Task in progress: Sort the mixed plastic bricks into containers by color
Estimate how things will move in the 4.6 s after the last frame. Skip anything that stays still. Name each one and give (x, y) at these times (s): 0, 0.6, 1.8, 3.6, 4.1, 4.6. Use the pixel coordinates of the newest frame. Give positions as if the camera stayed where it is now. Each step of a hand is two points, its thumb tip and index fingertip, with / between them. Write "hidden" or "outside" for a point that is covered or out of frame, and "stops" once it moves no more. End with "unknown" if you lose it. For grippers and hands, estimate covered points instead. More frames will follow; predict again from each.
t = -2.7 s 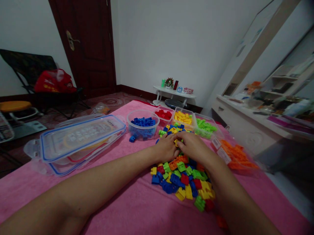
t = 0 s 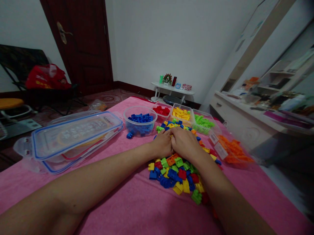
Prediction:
right hand: (174, 135)/(172, 135) (173, 135)/(172, 134) (192, 127)/(187, 126) (187, 140)/(185, 140) (179, 121)/(180, 117) (186, 124)/(183, 124)

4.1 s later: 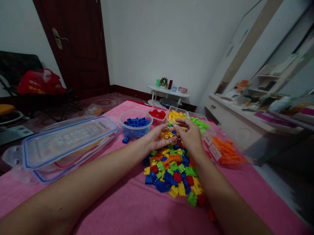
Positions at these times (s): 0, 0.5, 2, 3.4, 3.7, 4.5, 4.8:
left hand: (169, 124)/(172, 125) (179, 130)/(183, 130) (169, 129)/(172, 127) (163, 134)/(167, 130) (162, 134)/(167, 130) (168, 138)/(171, 132) (169, 140)/(172, 135)
right hand: (173, 124)/(174, 121) (179, 127)/(177, 128) (194, 94)/(189, 100) (168, 127)/(168, 130) (177, 132)/(175, 133) (187, 144)/(191, 150) (178, 140)/(179, 144)

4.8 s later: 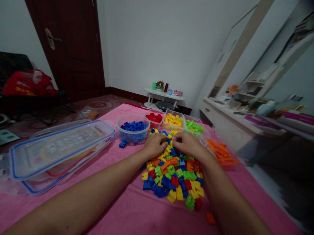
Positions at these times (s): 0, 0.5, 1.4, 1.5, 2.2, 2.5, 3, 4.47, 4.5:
right hand: (176, 144)/(177, 148) (175, 143)/(172, 141) (175, 145)/(170, 143) (175, 145)/(170, 142) (173, 145)/(169, 142) (173, 145)/(168, 143) (172, 146)/(167, 143) (170, 144)/(167, 146) (170, 144)/(167, 146)

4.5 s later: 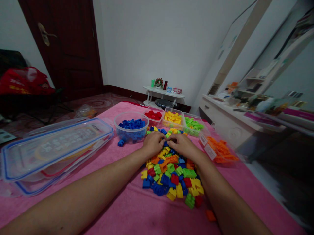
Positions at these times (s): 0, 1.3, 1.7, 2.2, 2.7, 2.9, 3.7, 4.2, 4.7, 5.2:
handful of blue bricks: hidden hidden hidden hidden hidden hidden (175, 148) (176, 132) (175, 131) (156, 121)
left hand: (164, 141)/(166, 140) (164, 141)/(166, 140) (164, 139)/(166, 139) (167, 125)/(169, 131) (167, 132)/(169, 133) (160, 138)/(165, 137) (163, 140)/(165, 138) (181, 131)/(179, 135) (172, 129)/(176, 129) (160, 115)/(163, 118)
right hand: (170, 142)/(166, 143) (170, 142)/(167, 143) (173, 142)/(171, 138) (170, 150)/(163, 144) (178, 147)/(176, 146) (178, 152)/(174, 147) (177, 150)/(173, 146) (178, 134)/(177, 132) (174, 130)/(174, 125) (174, 128)/(172, 126)

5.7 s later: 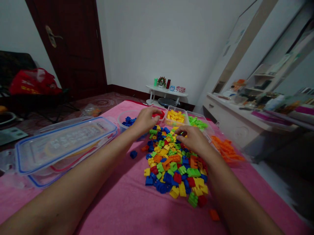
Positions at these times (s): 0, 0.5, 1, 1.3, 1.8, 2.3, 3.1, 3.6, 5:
left hand: (159, 118)/(162, 115) (169, 142)/(175, 137) (168, 141)/(171, 138) (169, 142)/(171, 137) (173, 142)/(171, 137) (171, 143)/(170, 138) (168, 143)/(168, 140) stops
right hand: (178, 137)/(174, 135) (181, 144)/(175, 140) (183, 141)/(182, 140) (181, 139)/(180, 139) (178, 141)/(177, 141) (176, 141)/(176, 142) (173, 145)/(172, 144) stops

